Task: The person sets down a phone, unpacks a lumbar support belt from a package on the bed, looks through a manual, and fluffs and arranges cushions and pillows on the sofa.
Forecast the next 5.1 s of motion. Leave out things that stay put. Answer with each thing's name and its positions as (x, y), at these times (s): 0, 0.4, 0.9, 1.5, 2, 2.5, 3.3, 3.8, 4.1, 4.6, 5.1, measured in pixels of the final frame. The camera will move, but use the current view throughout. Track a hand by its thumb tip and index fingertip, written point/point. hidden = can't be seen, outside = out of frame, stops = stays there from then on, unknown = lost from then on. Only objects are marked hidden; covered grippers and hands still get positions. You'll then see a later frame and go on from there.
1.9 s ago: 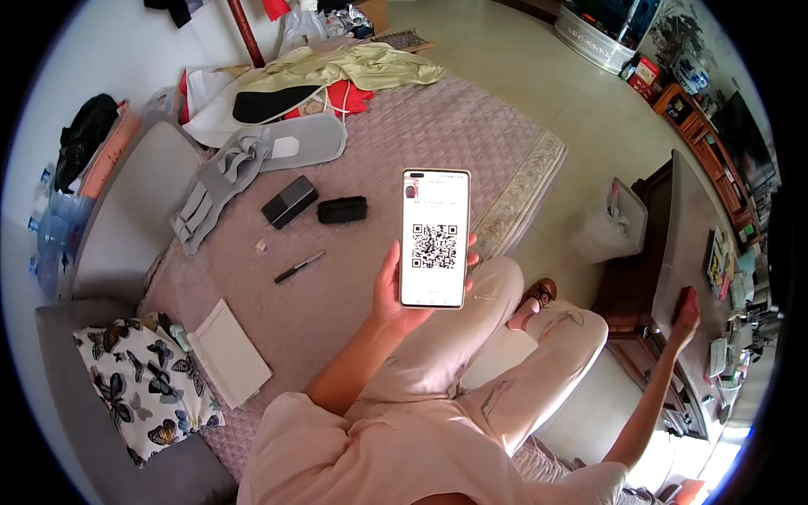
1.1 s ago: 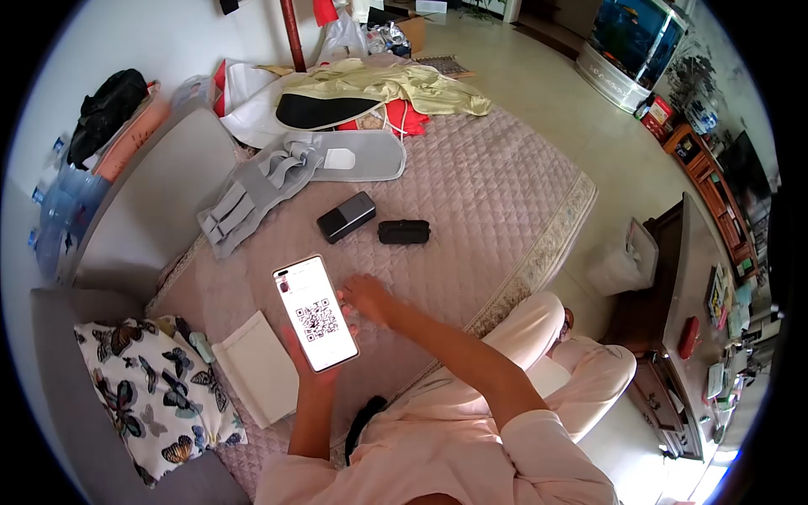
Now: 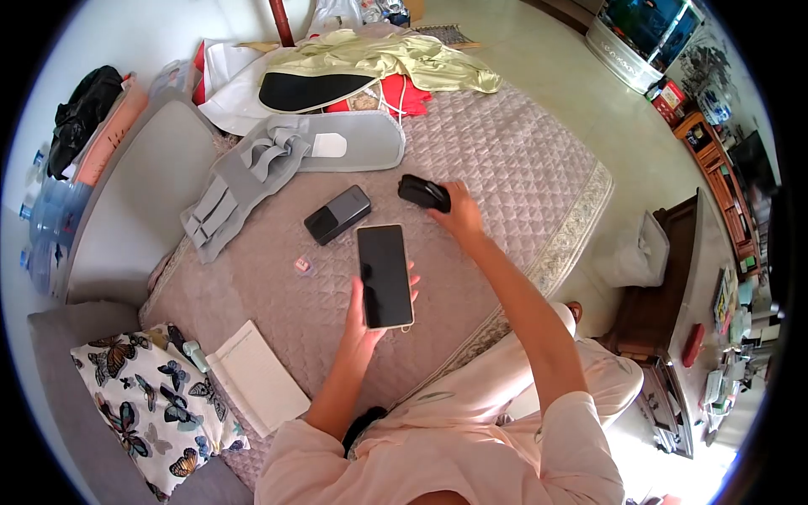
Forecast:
smartphone: (385, 276) (415, 247) (415, 247) (415, 247) (426, 249) (429, 222) stops
black pen: (419, 208) (447, 169) (563, 232) (675, 317) (704, 349) (721, 350) (747, 349) hidden hidden hidden hidden
black oblong case: (424, 193) (409, 174) (395, 172) (373, 208) stops
dark grey rectangular device: (337, 215) (337, 215) (342, 193) (330, 200) stops
left hand: (352, 276)/(394, 258) (371, 230)/(359, 202) (348, 211)/(335, 178) (402, 198)/(399, 172) (441, 274)/(418, 239) (445, 235)/(440, 202) (726, 417)/(721, 409) unknown
right hand: (433, 212)/(442, 187) (444, 183)/(449, 167) (403, 175)/(401, 165) (618, 292)/(622, 277) (688, 344)/(693, 342) (701, 328)/(712, 319) unknown

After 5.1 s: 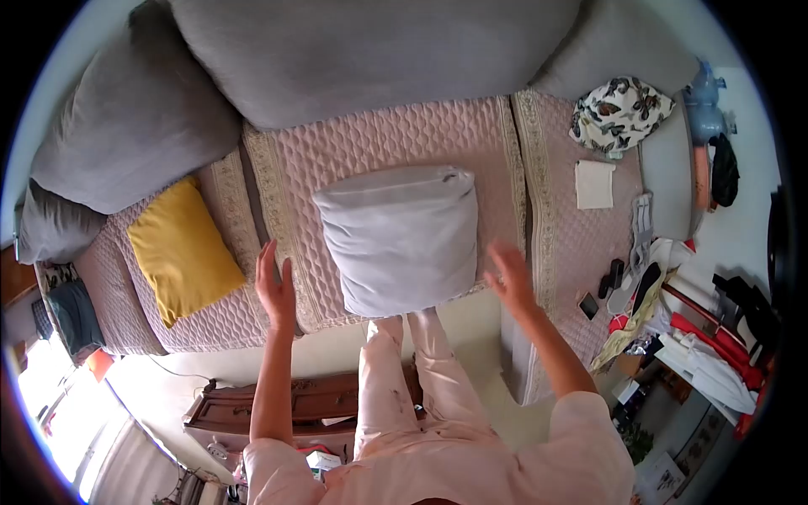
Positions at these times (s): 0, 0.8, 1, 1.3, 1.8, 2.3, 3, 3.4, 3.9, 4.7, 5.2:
black oblong case: (605, 287) (605, 287) (605, 287) (605, 287) (605, 287) (605, 287) (605, 287) (605, 287) (605, 287) (617, 276) (624, 275)
white lined notebook: (595, 184) (595, 184) (595, 184) (595, 184) (595, 184) (595, 184) (595, 184) (595, 184) (595, 184) (593, 188) (591, 230)
light grey cushion: (399, 240) (402, 234) (409, 234) (418, 217) (408, 209) (408, 206) (472, 222) (478, 190) stops
left hand: (286, 262)/(275, 244) (343, 249)/(322, 240) (360, 242)/(340, 240) (344, 239)/(318, 227) (381, 176)/(371, 155) (364, 250)/(345, 242) (456, 233)/(439, 236) (509, 244)/(512, 226) (584, 226)/(590, 211) (584, 173)/(590, 158) (582, 236)/(577, 226)
right hand: (488, 278)/(491, 251) (464, 243)/(479, 223) (473, 234)/(480, 227) (515, 223)/(526, 208) (439, 177)/(446, 157) (477, 217)/(495, 203) (574, 286)/(568, 287) (583, 312)/(585, 306) (611, 297)/(617, 295) (614, 282)/(625, 274) (621, 253)/(629, 245)

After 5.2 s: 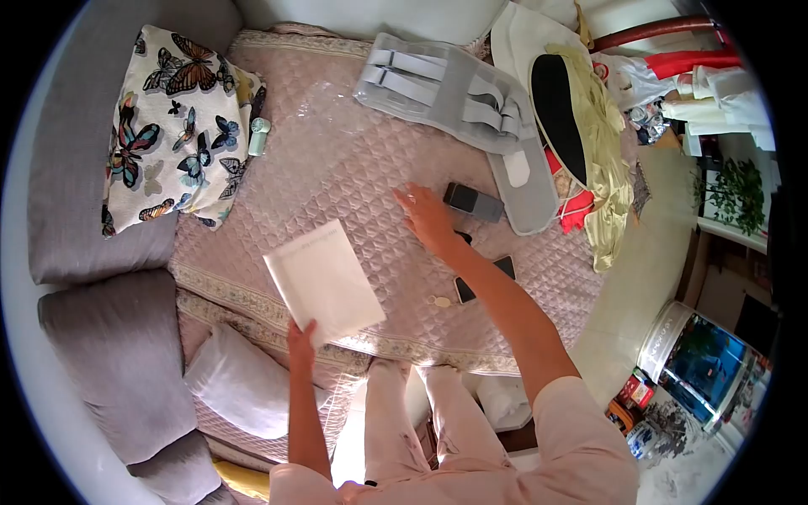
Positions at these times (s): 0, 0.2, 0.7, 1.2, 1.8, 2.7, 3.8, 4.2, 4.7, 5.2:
black oblong case: (463, 237) (463, 237) (463, 237) (463, 237) (454, 237) (464, 112) stops
dark grey rectangular device: (473, 202) (473, 202) (473, 202) (473, 202) (468, 198) (489, 129) stops
beige key fob with ring: (441, 302) (441, 302) (441, 302) (441, 302) (441, 302) (441, 302) (487, 289) (474, 295) stops
white lined notebook: (324, 283) (352, 283) (366, 258) (366, 258) (366, 258) (366, 258) (432, 209) (417, 202) stops
light grey cushion: (247, 381) (247, 381) (247, 381) (247, 381) (247, 381) (247, 381) (247, 381) (247, 381) (252, 384) (280, 414)
left hand: (314, 322)/(305, 309) (338, 320)/(330, 307) (288, 212)/(274, 202) (269, 144)/(256, 143) (440, 250)/(448, 220) (372, 164)/(349, 142) (406, 248)/(390, 227) (322, 374)/(299, 370) (276, 423)/(284, 409) (292, 467)/(300, 457)
right hand: (408, 219)/(401, 195) (400, 214)/(398, 201) (476, 130)/(476, 115) (472, 129)/(473, 108) (478, 215)/(480, 186) (499, 144)/(518, 131) (496, 282)/(500, 280) (459, 326)/(461, 322) (403, 359)/(403, 355) (297, 431)/(304, 406)

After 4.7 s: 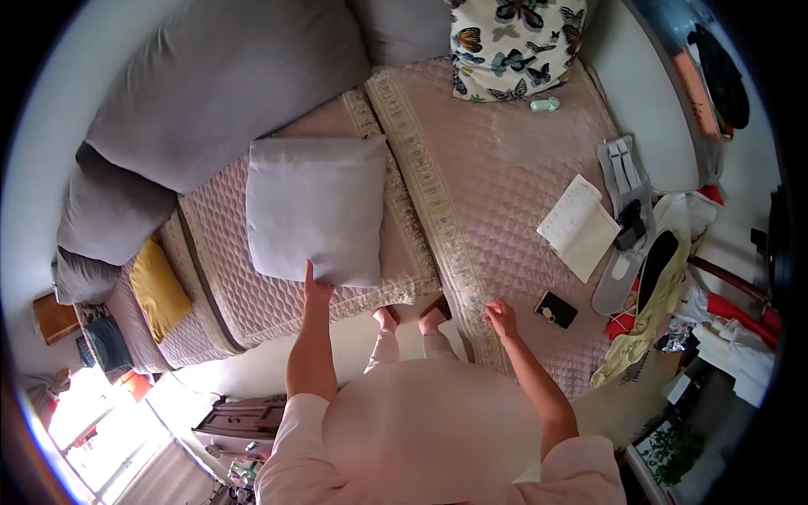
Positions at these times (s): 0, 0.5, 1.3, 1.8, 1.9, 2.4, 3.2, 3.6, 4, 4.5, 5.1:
light grey cushion: (317, 211) (325, 256) (339, 317) (295, 262) (296, 261) (328, 217) stops
butterfly print cushion: (515, 44) (515, 44) (515, 44) (515, 44) (515, 44) (515, 44) (515, 44) (513, 33) (535, 85) hidden hidden
small mint green gadget: (544, 105) (544, 105) (544, 105) (544, 105) (544, 105) (544, 105) (539, 108) (544, 143) (608, 186) (598, 296) (472, 418)
clear plastic wrapper: (543, 134) (543, 134) (543, 134) (543, 134) (543, 134) (543, 134) (543, 134) (590, 169) (629, 205) (532, 314) (432, 434)
left hand: (307, 260)/(322, 258) (301, 310)/(314, 308) (229, 330)/(251, 320) (163, 306)/(178, 302) (154, 302)/(171, 299) (280, 207)/(277, 196) (483, 29)/(482, 7) (481, 17)/outside (533, 104)/(551, 92) (575, 306)/(578, 280) (481, 460)/(493, 426)
right hand: (486, 307)/(486, 306) (359, 280)/(380, 268) (251, 377)/(297, 355) (280, 313)/(306, 297) (284, 286)/(313, 277) (513, 167)/(515, 159) (552, 110)/(546, 96) (554, 138)/(553, 133) (617, 187)/(620, 174) (605, 305)/(618, 284) (472, 440)/(479, 431)

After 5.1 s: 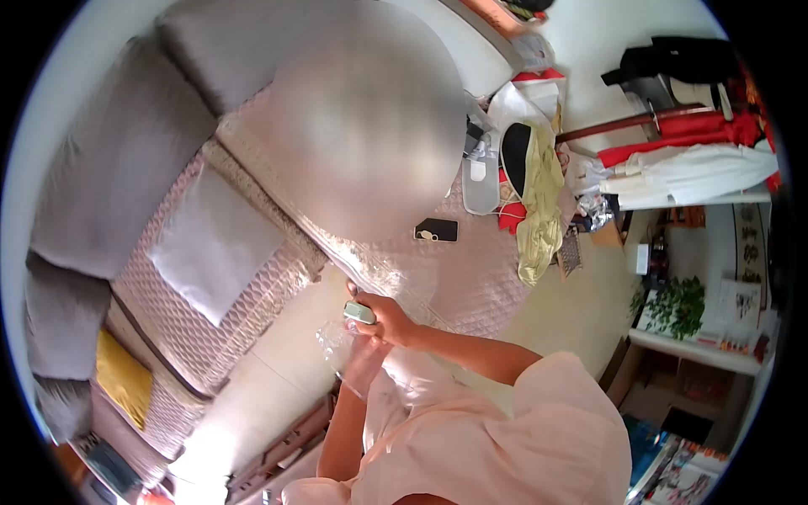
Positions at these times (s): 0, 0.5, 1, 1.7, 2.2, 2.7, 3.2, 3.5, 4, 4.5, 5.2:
small mint green gadget: (360, 312) (402, 381) (427, 450) (459, 397) (482, 375) (489, 396) (491, 412) (476, 436) (408, 491) (403, 484) (403, 484)
clear plastic wrapper: (345, 350) (392, 391) (420, 407) (448, 422) (428, 413) (428, 411) (430, 415) (434, 417) (434, 417) (434, 417) hidden
left hand: (377, 337)/(381, 310) (375, 413)/(371, 416) (419, 450)/(420, 437) (452, 439)/(450, 441) (436, 418)/(426, 428) (448, 413)/(436, 414) (456, 416)/(442, 420) (491, 432)/(477, 435) (411, 488)/(407, 495) (423, 463)/(416, 464) (566, 326)/(563, 323)
right hand: (358, 321)/(359, 309) (397, 394)/(389, 383) (427, 456)/(418, 448) (454, 401)/(451, 396) (477, 379)/(475, 375) (487, 400)/(484, 395) (489, 415)/(484, 412) (479, 441)/(474, 436) (525, 395)/(520, 389) (536, 342)/(534, 336) (538, 196)/(535, 197)

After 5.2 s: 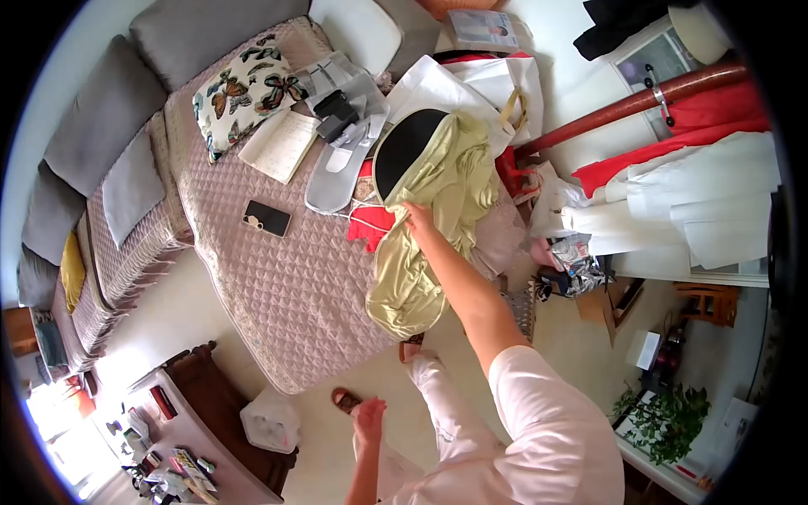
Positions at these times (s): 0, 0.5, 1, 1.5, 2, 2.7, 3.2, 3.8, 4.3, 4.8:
pale yellow garment with black visor: (432, 208) (551, 278) (647, 483) (659, 476) (701, 415) (715, 399) (747, 387) hidden hidden hidden
left hand: (378, 408)/(376, 402) (436, 352)/(433, 320) (584, 490)/(609, 462) (633, 503)/(639, 484) unknown
right hand: (404, 201)/(404, 203) (623, 281)/(617, 297) unknown

